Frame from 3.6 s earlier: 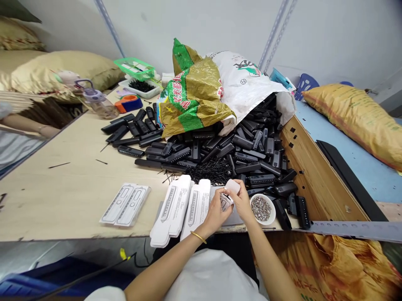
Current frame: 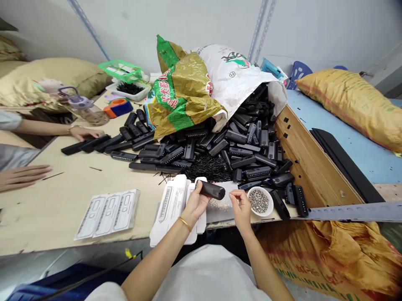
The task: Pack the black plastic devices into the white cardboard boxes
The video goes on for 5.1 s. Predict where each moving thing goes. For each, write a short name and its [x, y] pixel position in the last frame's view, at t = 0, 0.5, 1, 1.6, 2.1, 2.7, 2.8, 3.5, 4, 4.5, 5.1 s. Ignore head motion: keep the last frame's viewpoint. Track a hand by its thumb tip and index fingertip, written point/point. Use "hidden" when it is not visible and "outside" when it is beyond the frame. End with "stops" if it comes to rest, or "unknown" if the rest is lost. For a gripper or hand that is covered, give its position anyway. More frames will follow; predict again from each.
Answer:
white cardboard box: [199, 219] [199, 219] [199, 219] [194, 206] [197, 220] [209, 224] [209, 226] [210, 221] [222, 200] [197, 190] [203, 194]
black plastic device: [210, 190] [209, 192] [227, 188] [218, 178] [218, 178] [218, 178] [218, 178] hidden hidden [236, 180] [211, 186]
left hand: [202, 180]/[204, 181] [201, 181]/[203, 182] [234, 188]/[229, 181] [196, 210]/[198, 192] [209, 201]/[222, 201] [217, 197]/[210, 184] [216, 195]/[204, 183] [221, 187]/[205, 174] [228, 203]/[227, 179] [203, 196]/[198, 186] [208, 197]/[207, 183]
right hand: [231, 194]/[230, 195] [229, 198]/[225, 201] [255, 193]/[253, 193] [203, 194]/[200, 185] [221, 186]/[225, 188] [220, 186]/[218, 188] [220, 186]/[218, 186] [220, 183]/[215, 184] [228, 176]/[227, 177] [239, 187]/[241, 177] [220, 170]/[215, 162]

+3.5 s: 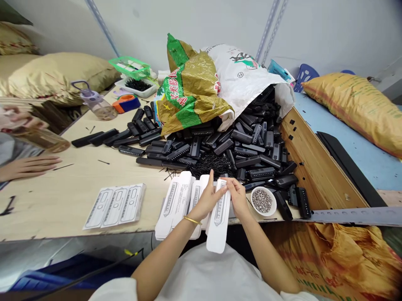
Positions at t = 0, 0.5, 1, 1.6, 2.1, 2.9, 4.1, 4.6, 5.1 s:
white cardboard box: [219, 216] [231, 197] [205, 186] [211, 191] [226, 187] [224, 189] [144, 200] [135, 204] [135, 204]
black plastic device: hidden hidden [241, 179] [217, 184] [225, 187] hidden hidden hidden hidden
left hand: [227, 185]/[211, 172] [235, 200]/[234, 178] [209, 193]/[204, 183] [214, 195]/[213, 181] [230, 194]/[223, 175] [231, 195]/[223, 175] [152, 193]/[142, 183] [208, 174]/[212, 171] [245, 164]/[247, 161]
right hand: [227, 181]/[221, 182] [234, 176]/[232, 177] [245, 186]/[246, 177] [226, 168]/[221, 161] [252, 166]/[249, 167] [225, 185]/[224, 184] [240, 190]/[237, 188] [257, 196]/[255, 198] [256, 196]/[253, 197]

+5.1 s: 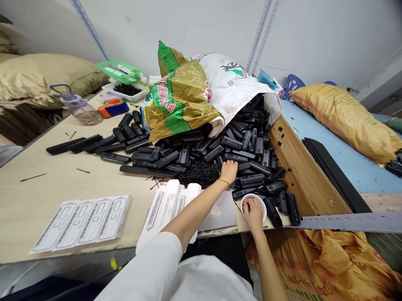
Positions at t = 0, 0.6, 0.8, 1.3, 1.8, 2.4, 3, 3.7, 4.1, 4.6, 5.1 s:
white cardboard box: [187, 203] [187, 203] [187, 203] [187, 203] [187, 203] [187, 203] [187, 203] [187, 203] [184, 216] [195, 234] [208, 231]
black plastic device: [237, 166] [220, 182] [202, 194] [198, 196] [201, 198] [205, 196] [221, 199] [209, 194] [211, 189] stops
left hand: [235, 170]/[238, 167] [217, 181]/[214, 174] [197, 184]/[198, 182] [195, 189]/[197, 187] [199, 192]/[201, 190] [202, 190]/[201, 188] [228, 200]/[223, 192] [215, 193]/[209, 185] [188, 213]/[183, 201] [207, 215]/[221, 216] [217, 208]/[213, 190]
right hand: [246, 203]/[244, 204] [242, 203]/[240, 205] [229, 201]/[229, 205] [219, 203]/[220, 201] [221, 205]/[220, 206] [225, 207]/[223, 207] [250, 205]/[251, 201] [229, 198]/[228, 197] [191, 201]/[192, 197] [220, 198]/[226, 200] [217, 196]/[214, 199]

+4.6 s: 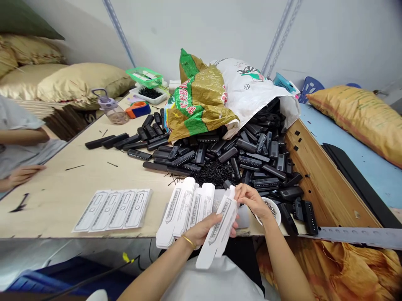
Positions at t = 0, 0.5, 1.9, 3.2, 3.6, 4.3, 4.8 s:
white cardboard box: [219, 227] [228, 228] [230, 211] [233, 196] [231, 197] [227, 204] [159, 188]
black plastic device: [227, 184] [227, 184] [227, 184] [231, 197] [230, 198] hidden hidden
left hand: [225, 213]/[237, 215] [233, 207]/[228, 189] [234, 215]/[231, 198] [237, 206]/[230, 183] [234, 207]/[230, 195] [233, 208]/[229, 191] [170, 183]/[160, 179]
right hand: [237, 197]/[242, 200] [232, 195]/[229, 198] [235, 196]/[235, 193] [254, 181]/[253, 184] [235, 192]/[237, 185] [231, 206]/[226, 198] [243, 198]/[239, 194]

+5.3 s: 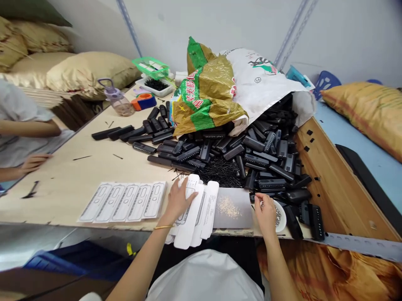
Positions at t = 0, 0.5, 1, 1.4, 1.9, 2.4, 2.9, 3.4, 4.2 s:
black plastic device: hidden hidden [251, 179] [231, 194] [228, 195] stops
left hand: [192, 189]/[183, 177] [247, 178]/[248, 174] [247, 183]/[249, 178] [227, 183]/[224, 182] [221, 182]/[221, 183] [221, 184]/[222, 184] [217, 185]/[218, 184] [219, 187]/[219, 185] [221, 188]/[222, 187]
right hand: [256, 198]/[254, 197] [264, 207]/[262, 208] [269, 206]/[266, 202] [261, 206]/[259, 203] [295, 218]/[291, 215] [292, 233]/[289, 233] [270, 211]/[267, 212] [257, 203]/[257, 203] [243, 204]/[240, 205]

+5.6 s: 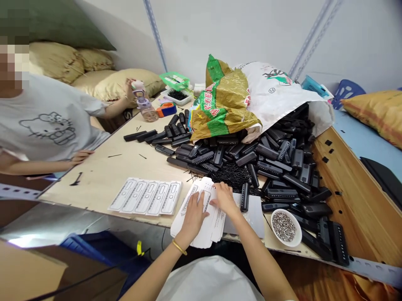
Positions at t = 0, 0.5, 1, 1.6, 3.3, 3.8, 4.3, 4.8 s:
white cardboard box: [215, 216] [223, 214] [240, 198] [236, 243] [238, 247] [231, 256] [240, 227] [229, 201]
black plastic device: [245, 196] [245, 196] [245, 196] [245, 196] [245, 196] [245, 196] [245, 196] [275, 200]
left hand: [208, 209]/[206, 194] [230, 217]/[236, 211] [247, 215]/[240, 194] [253, 225]/[254, 226] [253, 223]/[239, 194] unknown
right hand: [211, 200]/[211, 189] [236, 192]/[240, 194] [245, 193]/[244, 191] [246, 201]/[252, 216] [253, 210]/[250, 208] [250, 219]/[243, 219] unknown

